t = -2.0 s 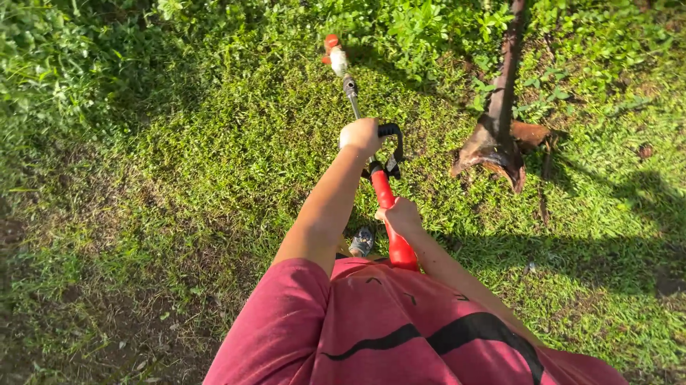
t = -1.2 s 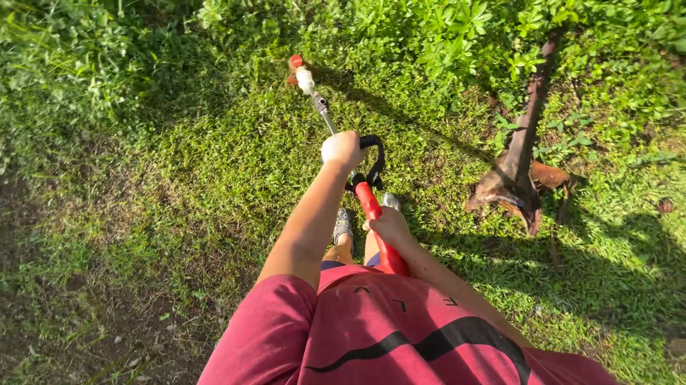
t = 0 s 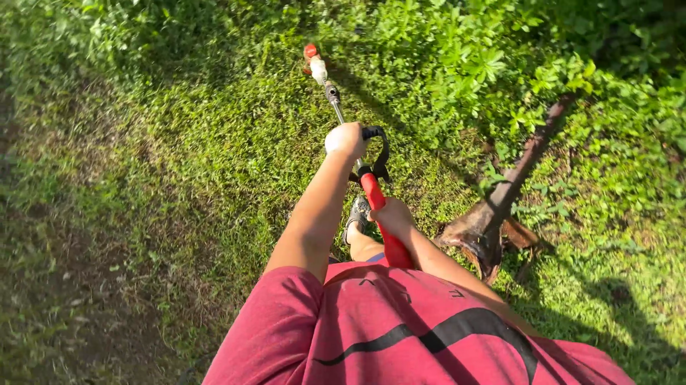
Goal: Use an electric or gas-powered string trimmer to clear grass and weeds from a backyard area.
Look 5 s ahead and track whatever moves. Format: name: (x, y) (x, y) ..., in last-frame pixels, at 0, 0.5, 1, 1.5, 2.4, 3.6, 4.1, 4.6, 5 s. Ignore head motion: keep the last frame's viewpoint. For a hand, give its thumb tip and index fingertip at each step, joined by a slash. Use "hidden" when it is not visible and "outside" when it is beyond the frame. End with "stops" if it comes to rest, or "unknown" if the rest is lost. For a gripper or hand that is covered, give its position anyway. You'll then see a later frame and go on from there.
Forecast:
red string trimmer: (366, 172) (373, 186) (401, 182) (378, 202) (399, 215) (336, 210) (307, 199) (297, 187) (278, 168)
left hand: (367, 143)/(358, 138) (363, 155)/(356, 152) (397, 150)/(391, 147) (373, 173)/(365, 171) (395, 186)/(386, 183) (322, 182)/(312, 183) (297, 171)/(288, 170) (286, 157)/(277, 155) (264, 138)/(254, 138)
right hand: (369, 217)/(378, 213) (390, 226)/(395, 220) (411, 228)/(420, 226) (392, 246)/(399, 243) (417, 256)/(422, 251) (367, 244)/(374, 234) (332, 237)/(340, 230) (322, 225)/(328, 216) (308, 206)/(314, 198)

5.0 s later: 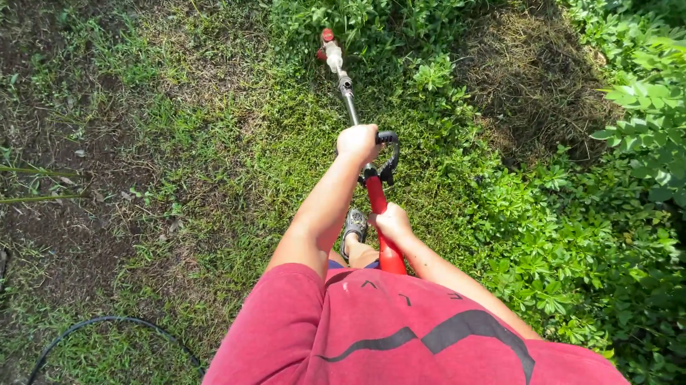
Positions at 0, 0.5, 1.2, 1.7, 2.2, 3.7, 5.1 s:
red string trimmer: (371, 174) (390, 173) (448, 199) (433, 192) (375, 162) (403, 160) (403, 166)
left hand: (381, 146)/(372, 140) (405, 144)/(397, 138) (472, 177)/(464, 168) (452, 168)/(445, 161) (387, 135)/(381, 128) (414, 132)/(409, 126) (416, 138)/(410, 130)
right hand: (371, 219)/(377, 217) (385, 221)/(389, 225) (431, 240)/(432, 242) (416, 232)/(417, 234) (365, 206)/(370, 208) (394, 206)/(399, 208) (388, 209)/(393, 212)

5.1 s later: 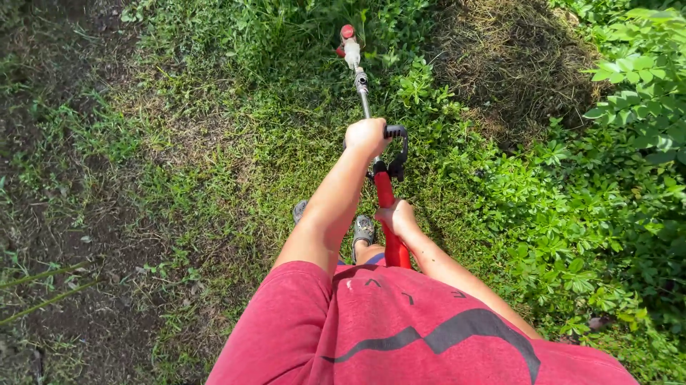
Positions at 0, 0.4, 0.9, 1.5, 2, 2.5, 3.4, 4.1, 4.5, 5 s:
red string trimmer: (381, 169) (347, 168) (311, 173) (387, 168) (386, 169) (340, 163) (387, 173) (319, 167) (354, 157) (384, 159)
left hand: (388, 140)/(380, 133) (352, 139)/(342, 133) (316, 142)/(305, 137) (399, 139)/(392, 131) (397, 141)/(389, 134) (346, 133)/(336, 129) (397, 145)/(387, 140) (324, 136)/(313, 132) (361, 126)/(353, 121) (394, 131)/(387, 123)
right hand: (375, 214)/(381, 216) (350, 213)/(355, 210) (320, 217)/(326, 219) (381, 211)/(386, 210) (380, 214)/(384, 216) (344, 208)/(349, 208) (384, 218)/(389, 218) (330, 209)/(334, 208) (356, 201)/(361, 203) (380, 202)/(384, 204)

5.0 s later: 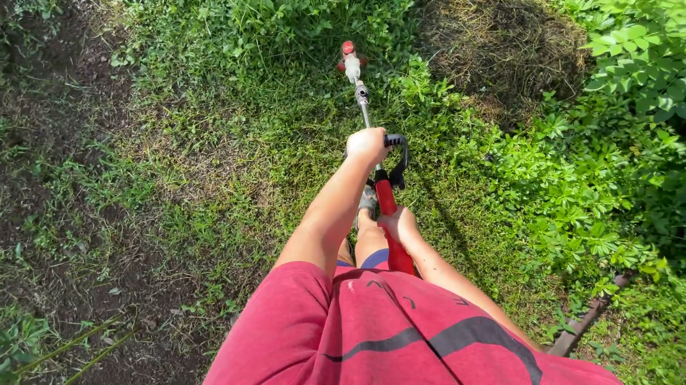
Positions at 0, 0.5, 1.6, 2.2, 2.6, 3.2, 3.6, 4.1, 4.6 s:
red string trimmer: (381, 178) (331, 180) (384, 171) (321, 193) (318, 192) (357, 190) (375, 192) (370, 189) (344, 189)
left hand: (389, 150)/(381, 142) (334, 150)/(323, 146) (387, 141)/(379, 137) (317, 163)/(306, 161) (317, 160)/(306, 159) (356, 156)/(354, 156) (381, 163)/(373, 158) (378, 161)/(370, 156) (346, 162)/(337, 157)
right hand: (379, 221)/(383, 222) (340, 223)/(344, 223) (384, 217)/(389, 217) (337, 233)/(342, 230) (332, 238)/(342, 226) (364, 234)/(374, 228) (378, 236)/(387, 232) (373, 234)/(384, 230) (353, 236)/(362, 229)

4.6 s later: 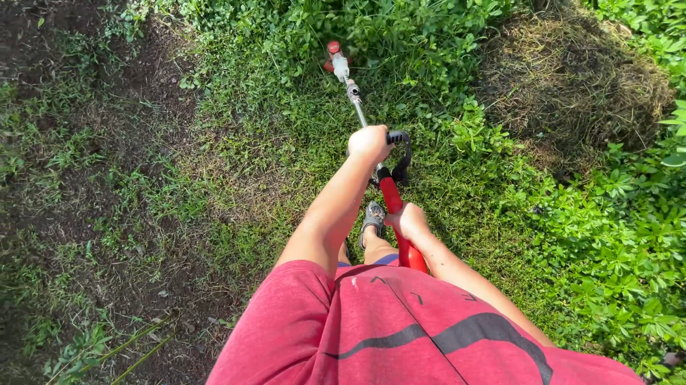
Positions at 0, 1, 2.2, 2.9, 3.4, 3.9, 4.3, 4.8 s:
red string trimmer: (384, 174) (339, 169) (325, 172) (385, 179) (427, 234) (413, 242) (387, 224) (378, 190)
left hand: (391, 147)/(382, 141) (341, 136)/(330, 135) (330, 142)/(318, 138) (402, 152)/(394, 144) (454, 223)/(450, 213) (441, 232)/(440, 222) (418, 221)/(416, 211) (405, 185)/(401, 174)
right hand: (385, 222)/(394, 216) (350, 212)/(359, 207) (334, 216)/(345, 210) (377, 221)/(385, 216) (401, 270)/(410, 271) (380, 268)/(387, 272) (348, 250)/(354, 260) (338, 214)/(343, 221)

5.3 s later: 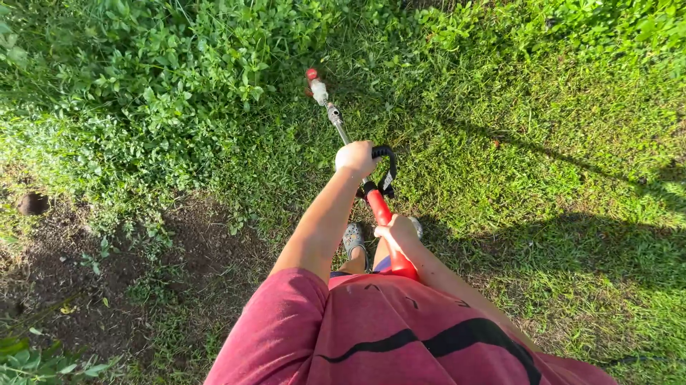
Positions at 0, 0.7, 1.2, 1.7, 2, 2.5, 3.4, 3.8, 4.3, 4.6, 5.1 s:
red string trimmer: (370, 188) (401, 194) (391, 197) (366, 187) (365, 185) (387, 189) (388, 205) (400, 221) (415, 229) (394, 231) (365, 215)
left hand: (381, 160)/(369, 156) (417, 169)/(409, 163) (405, 172)/(404, 165) (376, 160)/(362, 154) (373, 156)/(362, 153) (404, 164)/(395, 158) (402, 179)/(392, 179) (412, 196)/(401, 192) (427, 202)/(419, 196) (407, 207)/(397, 199) (372, 187)/(364, 181)
right hand: (376, 233)/(389, 230) (391, 237)/(399, 238) (382, 242)/(389, 243) (371, 231)/(383, 228) (368, 229)/(382, 224) (380, 231)/(388, 230) (382, 248)/(391, 249) (398, 269)/(403, 267) (406, 274)/(415, 274) (390, 277)/(398, 277) (368, 259)/(380, 254)

